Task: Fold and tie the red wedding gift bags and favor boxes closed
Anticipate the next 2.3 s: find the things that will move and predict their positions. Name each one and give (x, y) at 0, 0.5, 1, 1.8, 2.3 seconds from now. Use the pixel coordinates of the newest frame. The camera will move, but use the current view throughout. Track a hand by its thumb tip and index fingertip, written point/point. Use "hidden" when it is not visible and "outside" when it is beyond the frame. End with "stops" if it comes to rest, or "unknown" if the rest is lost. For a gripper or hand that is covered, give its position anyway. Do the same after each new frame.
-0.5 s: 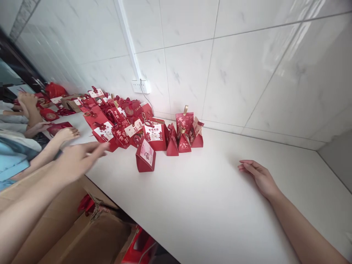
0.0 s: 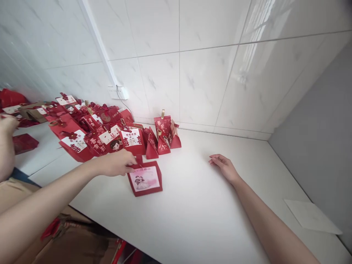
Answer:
red gift box with pink picture panel: (145, 179) (193, 149) (196, 150) stops
left hand: (141, 165)/(137, 170) (194, 153)/(192, 145) (189, 145)/(194, 145) (191, 147)/(192, 144) (191, 149)/(192, 144)
right hand: (214, 158)/(211, 158) (213, 156)/(212, 147) (207, 158)/(204, 150) stops

